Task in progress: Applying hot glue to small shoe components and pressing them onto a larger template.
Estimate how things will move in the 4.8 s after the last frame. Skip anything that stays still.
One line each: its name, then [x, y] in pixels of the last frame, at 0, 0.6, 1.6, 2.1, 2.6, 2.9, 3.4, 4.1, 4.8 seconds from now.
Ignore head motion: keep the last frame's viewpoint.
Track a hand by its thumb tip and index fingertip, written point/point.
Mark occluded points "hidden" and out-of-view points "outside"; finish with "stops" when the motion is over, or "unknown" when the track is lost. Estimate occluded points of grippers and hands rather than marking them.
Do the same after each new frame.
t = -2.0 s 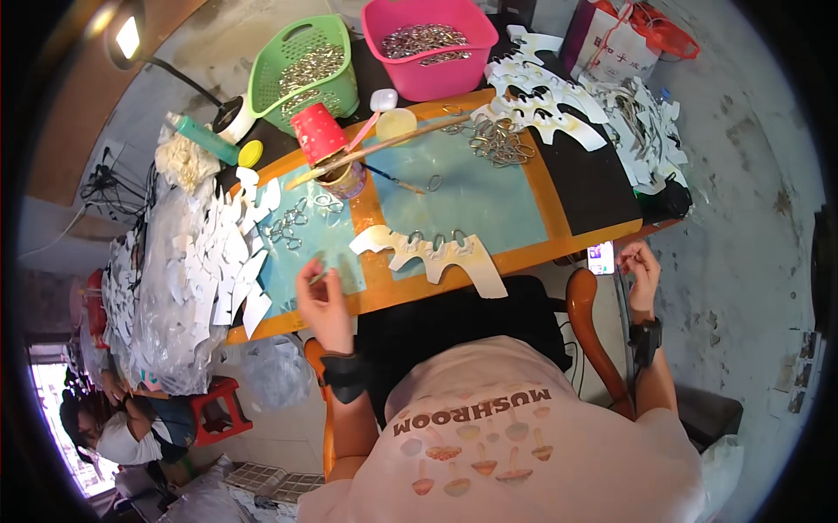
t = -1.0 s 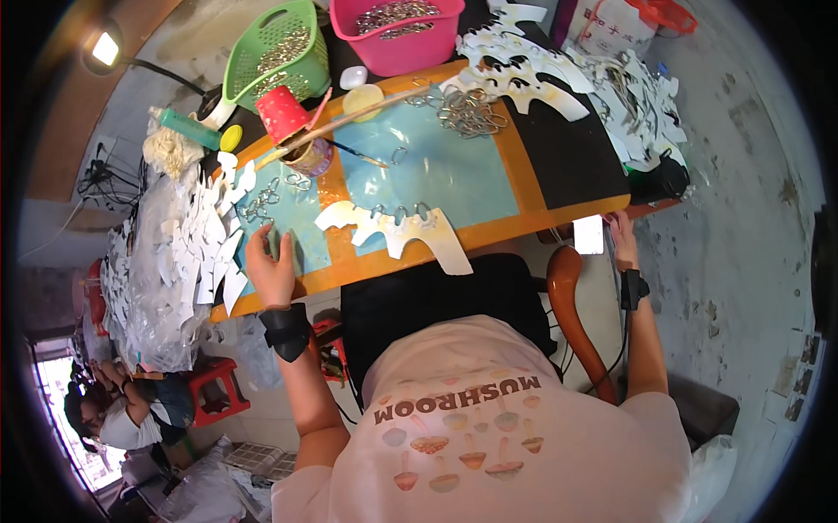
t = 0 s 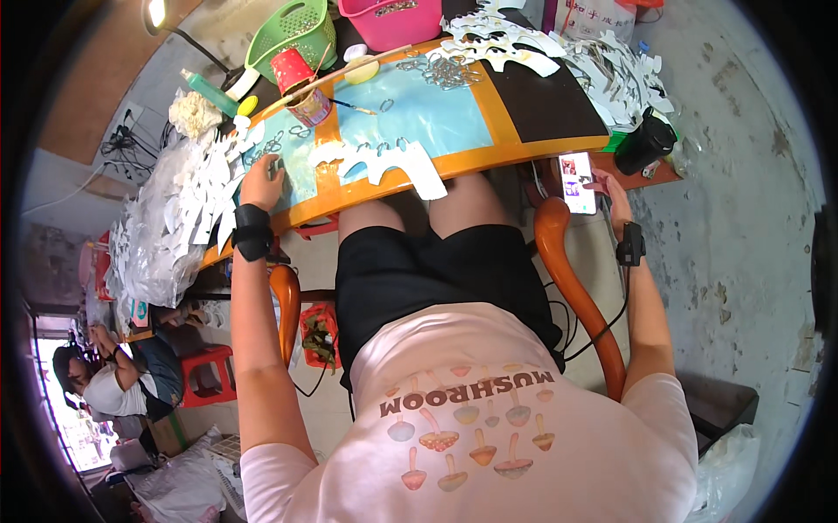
white scalloped shoe piece: [377, 160] [377, 160] [377, 160] [377, 160] [377, 160] [377, 160] [362, 161] [384, 178] [378, 190]
oval metal ring: hidden hidden [318, 171] hidden hidden hidden hidden [343, 129] [292, 139]
left hand: [280, 170]/[275, 156] [260, 177]/[265, 161] [314, 177]/[321, 168] [490, 203]/[474, 143] [415, 205]/[413, 180] [352, 180]/[355, 154] [351, 176]/[336, 162] [335, 173]/[337, 167] [346, 192]/[343, 187]
right hand: [609, 175]/[590, 170] [608, 178]/[590, 173] [643, 179]/[623, 171] [397, 57]/[386, 41] [333, 84]/[326, 105] [364, 112]/[360, 117] [389, 165]/[373, 164] [369, 133]/[370, 141] [335, 132]/[329, 126]

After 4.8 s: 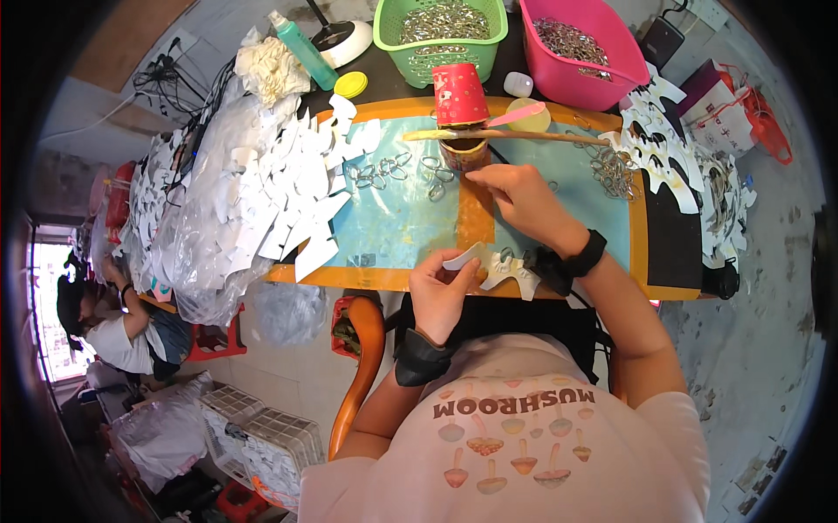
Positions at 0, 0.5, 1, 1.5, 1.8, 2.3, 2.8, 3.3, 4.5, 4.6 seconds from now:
white scalloped shoe piece: [504, 267] [520, 268] [519, 268] [511, 265] [509, 265] [505, 271] [505, 274] [496, 269] [511, 248] [511, 250]
oval metal ring: [551, 186] [550, 184] [510, 218] [487, 233] [480, 238] [479, 245] [477, 251] [471, 245] hidden hidden
left hand: [474, 262]/[470, 252] [470, 250]/[465, 237] [470, 251]/[469, 235] [465, 250]/[457, 234] [463, 250]/[450, 234] [467, 253]/[449, 237] [468, 258]/[445, 238] [460, 260]/[444, 234] [469, 276]/[459, 254] [469, 277]/[457, 256]
right hand: [483, 190]/[476, 177] [552, 189]/[552, 181] [522, 208]/[502, 209] [497, 234]/[491, 230] [492, 239]/[483, 236] [488, 246]/[486, 239] [492, 259]/[492, 250] [482, 255]/[477, 248] [472, 245]/[475, 241] [477, 250]/[478, 244]

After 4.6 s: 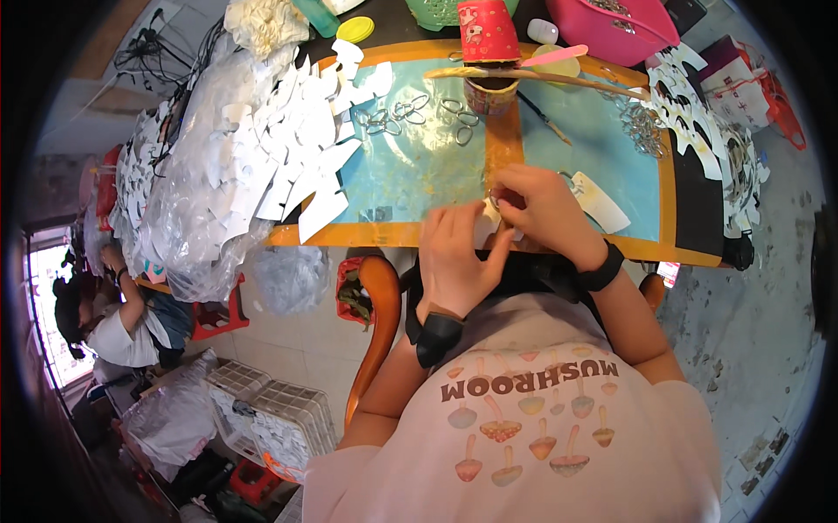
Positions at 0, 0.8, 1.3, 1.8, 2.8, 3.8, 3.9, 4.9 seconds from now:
left hand: [494, 232]/[483, 208] [485, 210]/[487, 174] [491, 214]/[485, 189] [491, 216]/[482, 185] [491, 214]/[462, 194] [483, 215]/[484, 189] [483, 214]/[484, 190] [475, 224]/[492, 215]
right hand: [502, 202]/[504, 195] [511, 226]/[505, 214] [524, 225]/[512, 211] [509, 207]/[493, 181] [501, 206]/[502, 195] [510, 214]/[512, 206] [512, 211]/[513, 203] [515, 217]/[509, 198]

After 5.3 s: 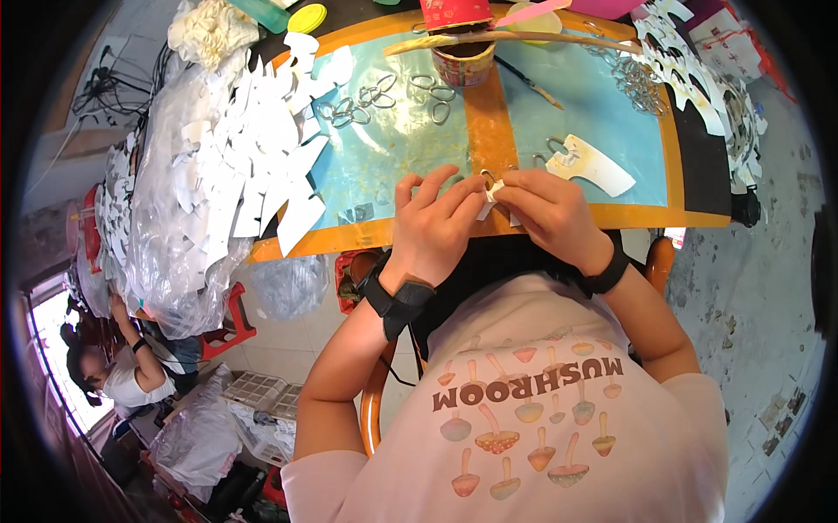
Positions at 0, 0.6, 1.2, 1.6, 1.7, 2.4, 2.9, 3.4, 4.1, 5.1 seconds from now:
left hand: [470, 205]/[478, 199] [480, 203]/[487, 181] [478, 212]/[487, 204] [476, 210]/[480, 203] [473, 209]/[478, 200] [483, 199]/[484, 157] [478, 201]/[486, 191] [480, 205]/[486, 197] [470, 224]/[480, 206] [474, 214]/[484, 205]
right hand: [512, 209]/[501, 192] [518, 207]/[504, 191] [509, 190]/[513, 183] [505, 192]/[514, 188] [506, 192]/[515, 189] [507, 191]/[513, 187] [506, 189]/[515, 183] [510, 198]/[503, 183] [526, 212]/[500, 169] [525, 215]/[497, 187]

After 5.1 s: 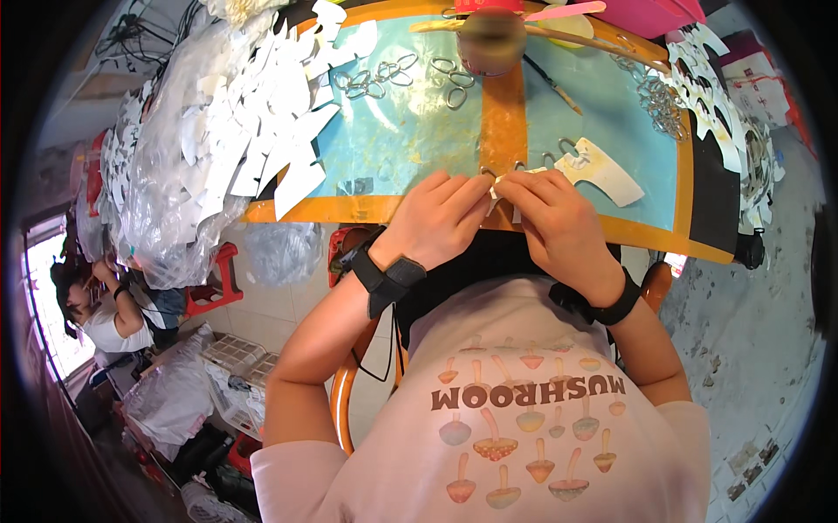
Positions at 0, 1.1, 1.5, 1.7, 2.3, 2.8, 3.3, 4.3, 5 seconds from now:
left hand: [475, 206]/[487, 197] [481, 171]/[485, 156] [476, 185]/[492, 180] [477, 191]/[488, 185] [472, 191]/[482, 172] [478, 185]/[487, 168] [476, 186]/[486, 163] [459, 192]/[496, 168] [470, 202]/[481, 187]
right hand: [527, 214]/[503, 181] [507, 202]/[505, 191] [514, 213]/[505, 196] [512, 216]/[505, 192] [513, 223]/[502, 188] [516, 221]/[505, 178] [512, 218]/[517, 160] [515, 227]/[496, 190] [517, 225]/[494, 186]

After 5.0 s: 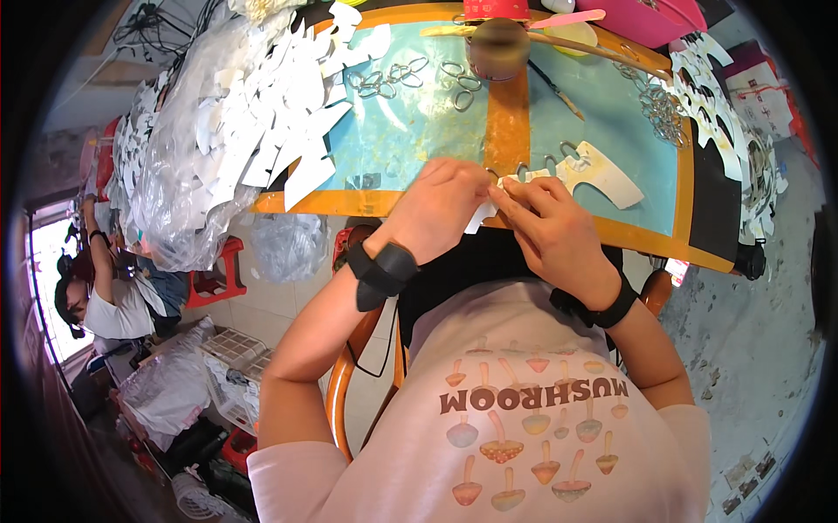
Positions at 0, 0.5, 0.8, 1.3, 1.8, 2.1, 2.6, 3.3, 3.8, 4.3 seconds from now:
left hand: [475, 201]/[486, 186] [475, 198]/[491, 179] [480, 206]/[484, 186] [474, 206]/[484, 186] [486, 206]/[493, 188] [482, 207]/[493, 191] [481, 206]/[491, 193] [480, 205]/[492, 191] [484, 186]/[486, 182] [482, 183]/[486, 180]
right hand: [519, 225]/[498, 185] [516, 224]/[498, 186] [513, 225]/[497, 188] [523, 212]/[510, 172] [520, 194]/[513, 166] [512, 192]/[498, 168] [508, 192]/[501, 173] [526, 202]/[507, 166] [510, 201]/[511, 185] [511, 183]/[513, 179]

